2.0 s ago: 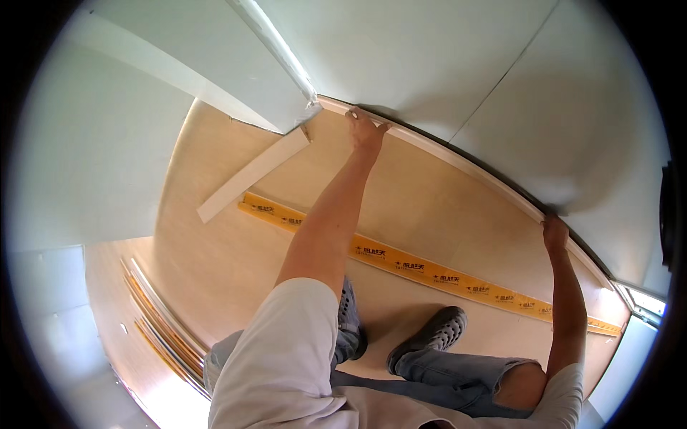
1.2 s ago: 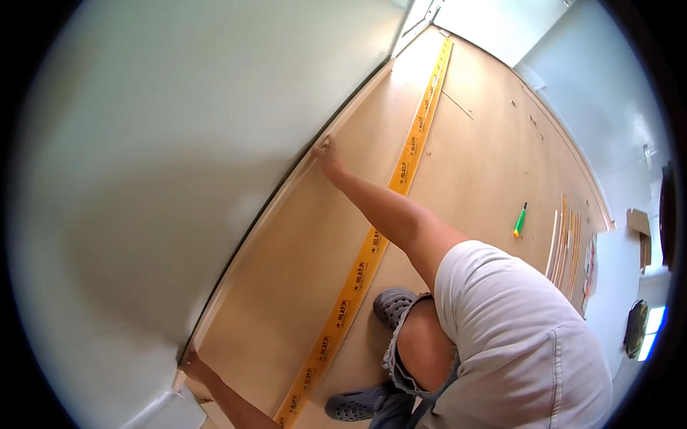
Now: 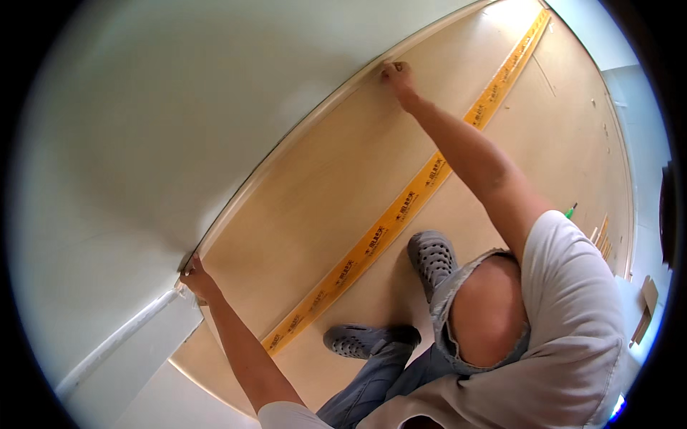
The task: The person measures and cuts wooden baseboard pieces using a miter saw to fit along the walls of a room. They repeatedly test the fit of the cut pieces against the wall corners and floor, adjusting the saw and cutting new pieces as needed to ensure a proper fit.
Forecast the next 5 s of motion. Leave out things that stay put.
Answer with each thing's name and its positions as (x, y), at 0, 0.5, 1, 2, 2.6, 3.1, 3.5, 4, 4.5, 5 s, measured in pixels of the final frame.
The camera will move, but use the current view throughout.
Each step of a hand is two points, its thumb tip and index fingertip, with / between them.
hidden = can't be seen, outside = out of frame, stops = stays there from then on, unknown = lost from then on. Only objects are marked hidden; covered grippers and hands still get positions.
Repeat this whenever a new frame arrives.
long wooden baseboard: (320, 116) (316, 120) (327, 107) (339, 98) (339, 96) (339, 94) (343, 99) (321, 119) (307, 128) (300, 133)
left hand: (196, 255)/(184, 272) (181, 278)/(177, 283) (180, 291)/(178, 289) (186, 279)/(180, 279) (170, 291)/(168, 294) (180, 289)/(177, 283) (178, 284)/(176, 283) (185, 277)/(181, 277) (187, 277)/(179, 285) (191, 269)/(182, 279)
right hand: (381, 64)/(386, 69) (383, 56)/(389, 59) (377, 57)/(387, 63) (371, 65)/(382, 71) (375, 57)/(382, 64) (363, 64)/(376, 70) (371, 62)/(381, 67) (375, 62)/(382, 67) stops

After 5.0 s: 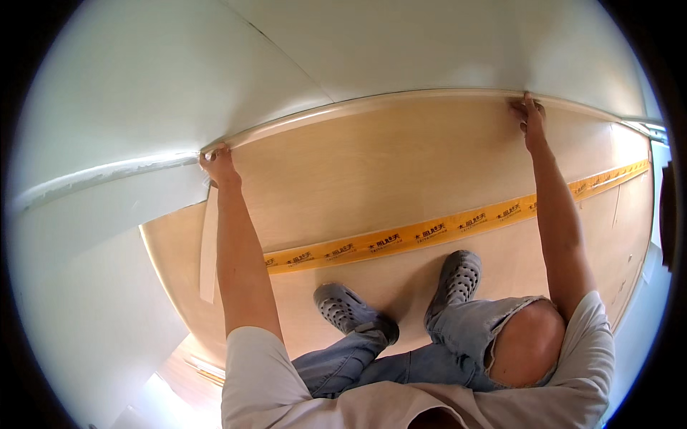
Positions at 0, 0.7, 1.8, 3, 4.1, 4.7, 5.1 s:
long wooden baseboard: (429, 94) (407, 92) (376, 107) (356, 107) (320, 120) stops
short wooden baseboard piece: (208, 245) (208, 245) (211, 243) (202, 226) (198, 227) stops
left hand: (224, 144)/(205, 149) (247, 246)/(242, 219) (221, 249)/(212, 241) (219, 220)/(215, 223) (220, 203)/(217, 205) stops
right hand: (526, 92)/(524, 99) (442, 95)/(441, 100) (397, 222)/(396, 205) (308, 107)/(332, 110) (223, 156)/(226, 157) (203, 198)/(206, 195) (206, 196)/(209, 191)

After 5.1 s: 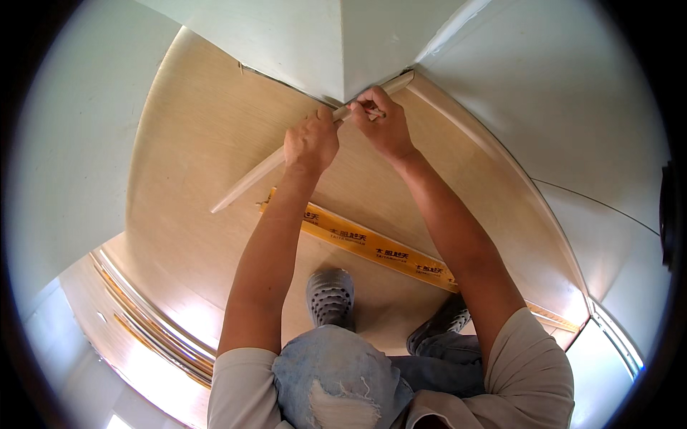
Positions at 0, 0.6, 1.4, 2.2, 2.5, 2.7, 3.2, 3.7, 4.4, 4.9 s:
short wooden baseboard piece: (309, 135) (307, 136) (308, 136) (315, 104) (316, 96) (314, 95) (316, 94) (314, 89) stops
left hand: (337, 121)/(323, 123) (337, 121)/(324, 122) (339, 119)/(326, 119) (347, 119)/(339, 102) (311, 85)/(267, 68) (315, 85)/(270, 66) (311, 81)/(268, 66) (310, 81)/(273, 65) (278, 75)/(256, 62) (288, 75)/(252, 63)
right hand: (353, 106)/(360, 104) (354, 106)/(359, 105) (380, 118)/(376, 118) (403, 140)/(412, 138) (395, 142)/(404, 141) (392, 143)/(403, 144) (394, 140)/(404, 141) (393, 138)/(401, 133) stops

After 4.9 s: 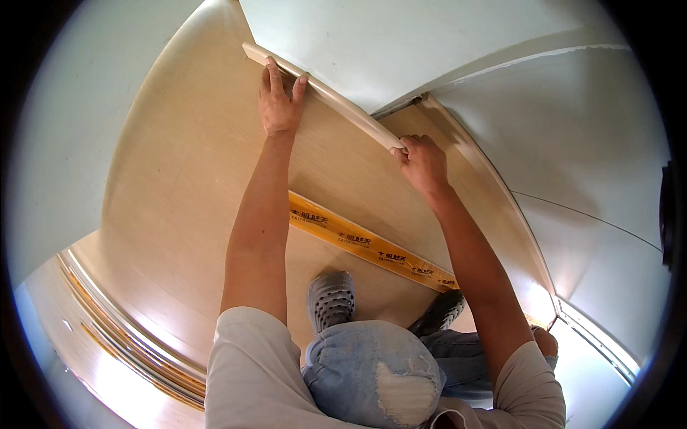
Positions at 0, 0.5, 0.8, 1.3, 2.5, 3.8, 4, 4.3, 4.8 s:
short wooden baseboard piece: (327, 94) (326, 93) (326, 92) (324, 94) (457, 270) (490, 340) (483, 283) (508, 273) (540, 354)
left hand: (306, 78)/(270, 59) (309, 78)/(269, 60) (311, 79)/(271, 61) (306, 79)/(269, 60) (301, 82)/(279, 58) (454, 304)/(466, 295) (477, 274)/(481, 261) (507, 285)/(507, 253) (554, 372)/(549, 342)
right hand: (395, 150)/(404, 147) (394, 150)/(405, 151) (396, 149)/(406, 148) (393, 149)/(403, 150) (491, 326)/(497, 319) (512, 382)/(514, 382) (550, 340)/(551, 338) (550, 320)/(551, 317) outside

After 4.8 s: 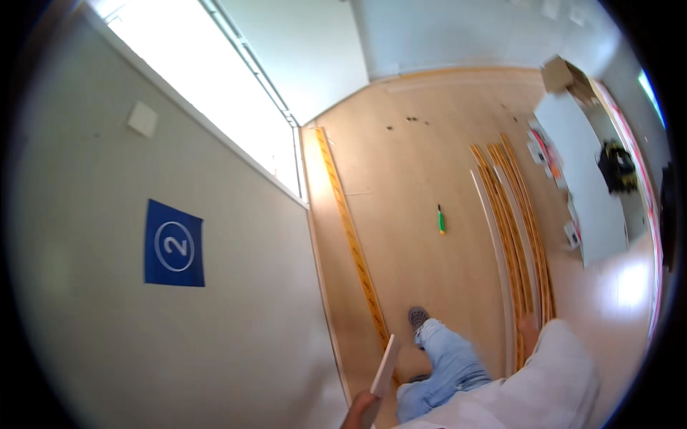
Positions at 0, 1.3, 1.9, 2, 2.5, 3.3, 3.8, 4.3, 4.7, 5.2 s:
short wooden baseboard piece: (380, 384) (313, 191) (240, 121) (231, 119) (196, 138) (142, 220) (153, 248) (191, 262) (209, 255) (209, 246)
left hand: (381, 397)/(376, 393) (323, 204)/(317, 212) (258, 121)/(257, 128) (248, 118)/(246, 126) (213, 135)/(212, 142) (150, 207)/(151, 215) (149, 257)/(147, 257) (190, 269)/(188, 268) (207, 261)/(204, 259) (210, 252)/(207, 252)
right hand: (520, 313)/(521, 317) (450, 143)/(452, 147) (323, 61)/(326, 64) (313, 68)/(316, 71) (283, 90)/(286, 92) (205, 140)/(209, 141) (245, 154)/(247, 157) (221, 229)/(224, 230) (216, 232)/(217, 231) (229, 227)/(235, 227)

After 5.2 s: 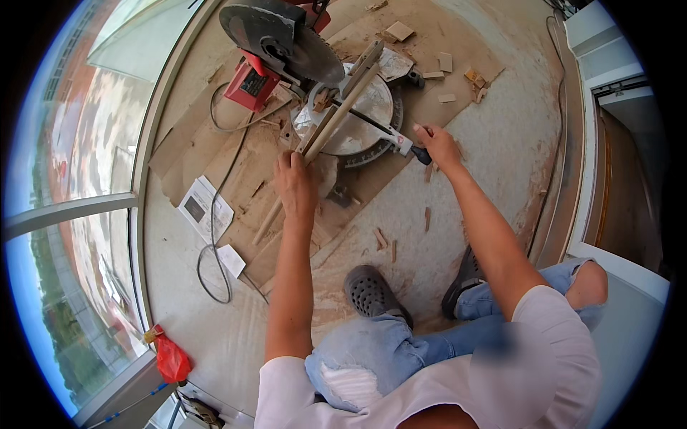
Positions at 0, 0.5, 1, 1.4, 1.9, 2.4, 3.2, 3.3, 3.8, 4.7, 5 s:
short wooden baseboard piece: (318, 145) (316, 136) (314, 142) (312, 143) (312, 143) (316, 134) (319, 131) (319, 129) (314, 130) (308, 135) (312, 132)
red miter saw: (320, 84) (324, 89) (326, 95) (327, 95) (327, 99) (328, 92) (328, 78) (328, 76) (324, 83) (321, 91) (325, 86)
left hand: (309, 165)/(302, 160) (312, 155)/(300, 151) (315, 153)/(303, 152) (314, 154)/(303, 152) (315, 154)/(303, 152) (317, 147)/(307, 146) (321, 142)/(309, 140) (320, 141)/(309, 141) (313, 146)/(301, 145) stops
right hand: (414, 128)/(420, 135) (396, 146)/(413, 165) (374, 165)/(380, 190) (375, 165)/(388, 187) (382, 159)/(393, 182) (380, 161)/(393, 180) outside outside outside outside outside

